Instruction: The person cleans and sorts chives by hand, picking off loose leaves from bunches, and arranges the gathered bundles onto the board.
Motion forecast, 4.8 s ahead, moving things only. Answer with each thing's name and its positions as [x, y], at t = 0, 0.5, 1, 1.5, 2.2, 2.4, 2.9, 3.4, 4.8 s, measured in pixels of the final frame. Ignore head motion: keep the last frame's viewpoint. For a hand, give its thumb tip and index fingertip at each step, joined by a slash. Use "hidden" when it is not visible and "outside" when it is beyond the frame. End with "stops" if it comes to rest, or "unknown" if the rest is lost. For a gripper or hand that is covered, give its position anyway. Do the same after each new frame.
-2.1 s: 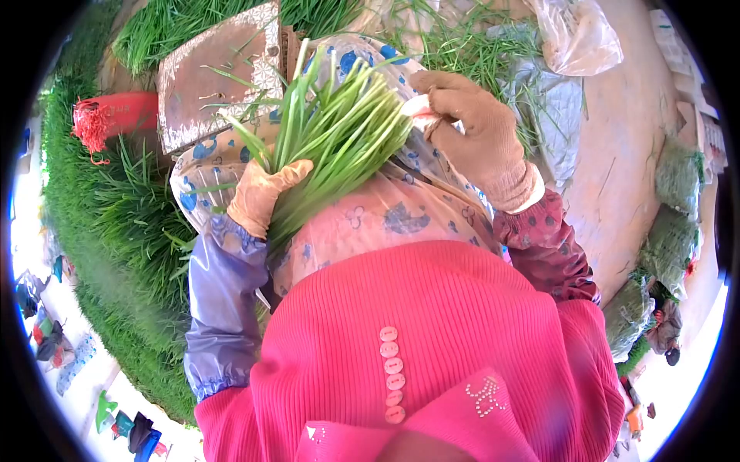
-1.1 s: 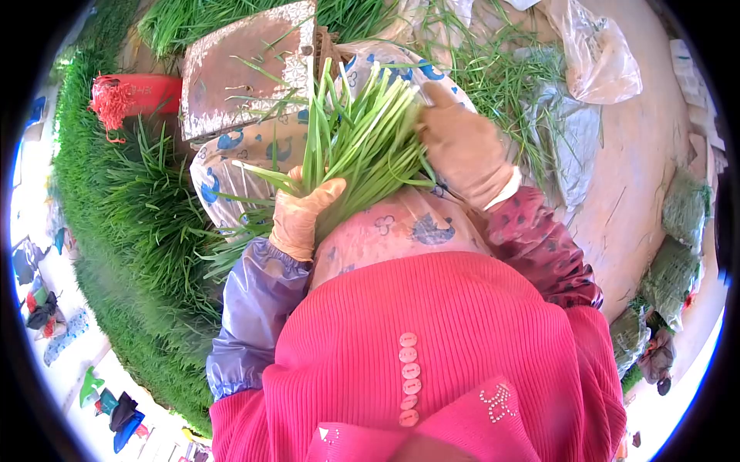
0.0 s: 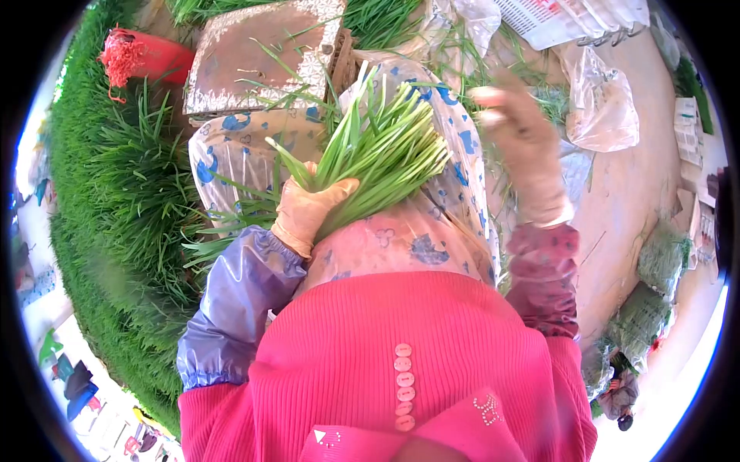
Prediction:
bunch of green chives: [368, 159] [368, 158] [369, 156] [373, 158] [378, 156] [376, 161] [369, 153] [338, 159] [336, 158]
single chive leaf: hidden hidden hidden hidden [437, 96] [502, 48] hidden hidden hidden
left hand: [350, 185]/[340, 174] [355, 185]/[341, 178] [354, 189]/[338, 180] [355, 198]/[336, 180] [359, 196]/[344, 162] [360, 198]/[343, 149] [338, 181]/[338, 159] [300, 182]/[315, 159] [303, 185]/[316, 165]
right hand: [485, 120]/[484, 97] [515, 80]/[517, 67] [492, 37]/[483, 26] [423, 137]/[409, 98] [447, 96]/[439, 79] [577, 75]/[573, 70] [480, 141]/[475, 103] [485, 112]/[476, 90] [398, 132]/[395, 74]

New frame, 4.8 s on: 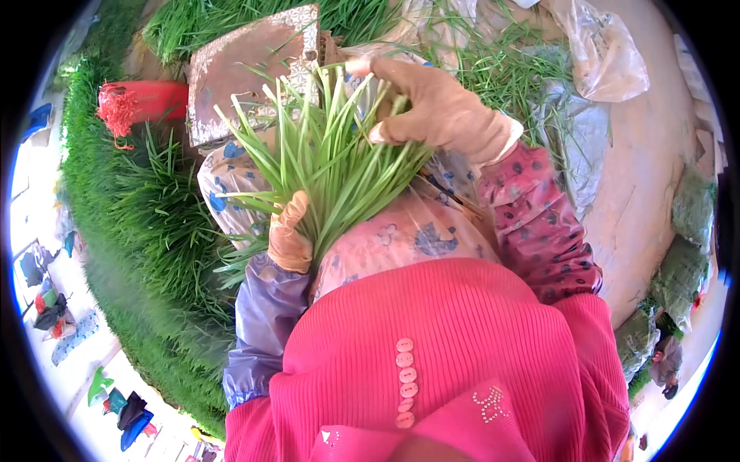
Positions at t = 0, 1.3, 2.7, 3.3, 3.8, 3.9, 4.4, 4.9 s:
bunch of green chives: [331, 164] [342, 160] [337, 159] [344, 157] [339, 161] stops
left hand: [302, 198]/[314, 174] [323, 196]/[324, 174] [328, 191]/[332, 168] [319, 201]/[323, 182] [309, 202]/[319, 177] [307, 201]/[319, 176] [306, 202]/[314, 181] [316, 209]/[320, 174]
right hand: [377, 128]/[362, 70] [386, 118]/[374, 88] [381, 131]/[377, 101] [507, 27]/[516, 21] [422, 131]/[401, 69] [420, 145]/[391, 79] [455, 107]/[441, 72] [410, 128]/[408, 108]

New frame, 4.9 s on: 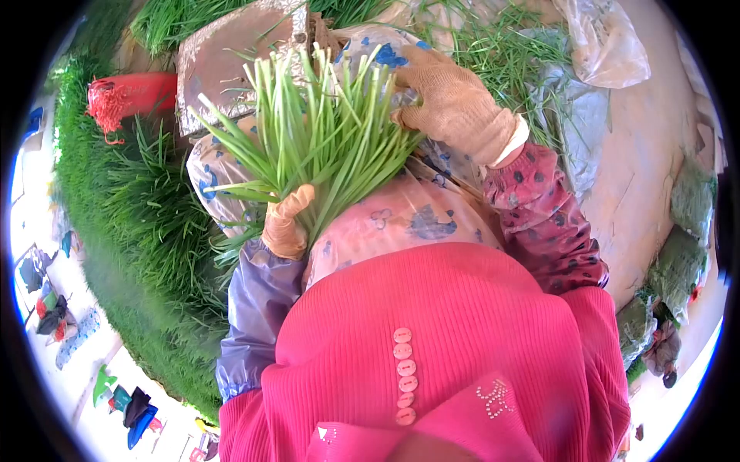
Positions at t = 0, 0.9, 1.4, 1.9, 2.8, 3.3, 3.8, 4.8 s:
bunch of green chives: [324, 148] [330, 145] [329, 142] [321, 146] [319, 150] [331, 144] [337, 140] [339, 138]
left hand: [305, 195]/[309, 157] [300, 182]/[308, 163] [298, 177]/[311, 160] [304, 176]/[316, 160] [317, 181]/[319, 151] [324, 187]/[324, 155] [326, 184]/[322, 155] [336, 186]/[338, 151]
right hand: [401, 108]/[399, 87] [467, 92]/[455, 73] [478, 46]/[472, 41] [410, 145]/[407, 136] [350, 108]/[348, 93] [421, 55]/[410, 49] [442, 60]/[436, 49] [456, 46]/[446, 32]

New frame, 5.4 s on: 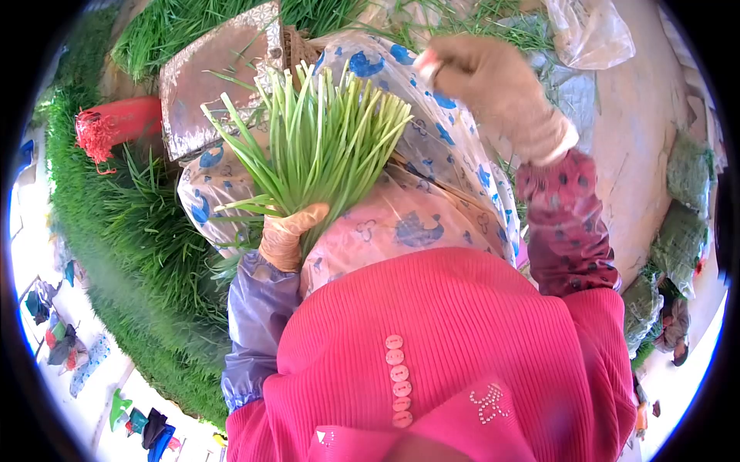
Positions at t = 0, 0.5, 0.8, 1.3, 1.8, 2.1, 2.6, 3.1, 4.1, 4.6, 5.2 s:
bunch of green chives: [318, 159] [316, 157] [320, 159] [305, 176] [308, 205] [291, 213] [319, 192] outside [159, 148] outside [124, 218]
left hand: [323, 210]/[315, 171] [325, 209]/[318, 171] [324, 208]/[318, 171] [298, 238]/[298, 186] [295, 182]/[327, 176] [274, 177]/[287, 137] [315, 163]/[262, 105] [219, 194]/[170, 161] [327, 211]/[329, 153] [339, 201]/[335, 146] [153, 180]/[188, 77]
right hand: [435, 69]/[428, 73] [407, 197]/[401, 204] [498, 80]/[498, 63] [386, 184]/[343, 83] [324, 194]/[263, 88] [316, 179]/[265, 91] [288, 143]/[275, 115] unknown

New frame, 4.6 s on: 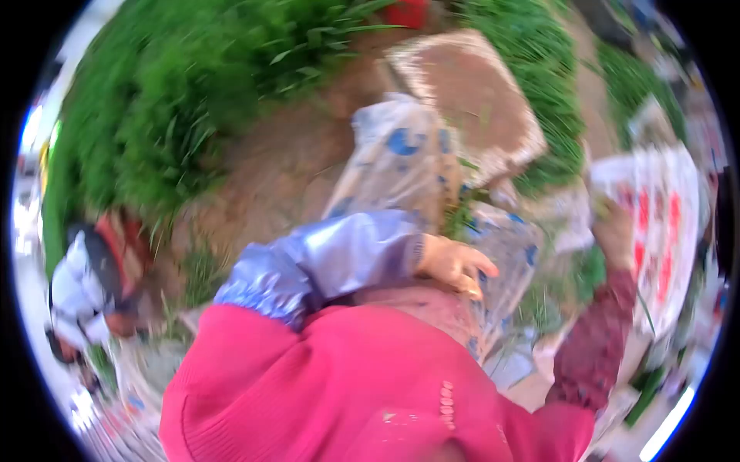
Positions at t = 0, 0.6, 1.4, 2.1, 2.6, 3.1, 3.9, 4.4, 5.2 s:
bunch of green chives: [599, 210] [528, 153] [490, 122] [491, 57] [494, 58] [590, 120] [510, 178] [556, 191] [542, 206]
left hand: [470, 298]/[494, 273] [519, 160]/[587, 220] [504, 127]/[524, 128] [510, 108]/[509, 79] [519, 68]/[526, 64] [548, 180]/[544, 193] [529, 168]/[538, 172] [528, 216]/[536, 203] [523, 254]/[547, 179]
right hand: [598, 219]/[598, 195] [541, 191]/[544, 173] [601, 201]/[593, 142] [505, 98]/[519, 68] [517, 72]/[529, 48] [567, 104]/[576, 100] [539, 261]/[550, 227] [552, 192]/[558, 173] [558, 169]/[544, 161]

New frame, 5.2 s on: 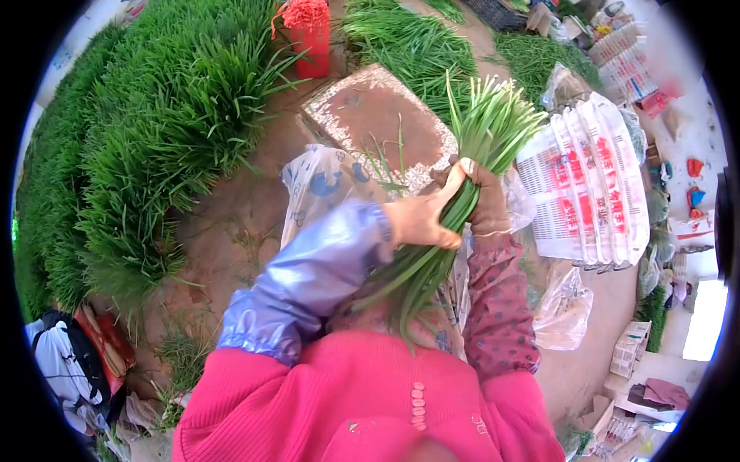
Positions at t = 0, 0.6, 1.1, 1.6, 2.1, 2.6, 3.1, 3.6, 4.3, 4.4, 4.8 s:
bunch of green chives: [462, 196] [500, 163] [492, 186] [508, 198] [506, 186] [426, 183] [503, 174] [468, 128] [411, 127] [409, 127] [415, 126]
red tie string: hidden [281, 14] [272, 19] [274, 42] [375, 61] [354, 54] [418, 107] [419, 110] [419, 110] [419, 110] [388, 105]
left hand: [457, 241]/[458, 172] [275, 44]/[266, 37] [272, 26]/[266, 30] [240, 44]/[235, 46] [342, 34]/[344, 37] [326, 25]/[326, 30] [403, 96]/[404, 103] [428, 155]/[438, 146] [376, 106]/[379, 108] [365, 101]/[364, 101] [358, 122]/[351, 115]
right hand: [467, 161]/[454, 159] [495, 175]/[490, 162] [489, 197]/[487, 194] [505, 203]/[499, 198] [500, 186]/[495, 187] [454, 198]/[445, 195] [501, 174]/[493, 171] [464, 130]/[462, 131] [413, 143]/[423, 125] [415, 142]/[426, 121] [419, 134]/[427, 119]

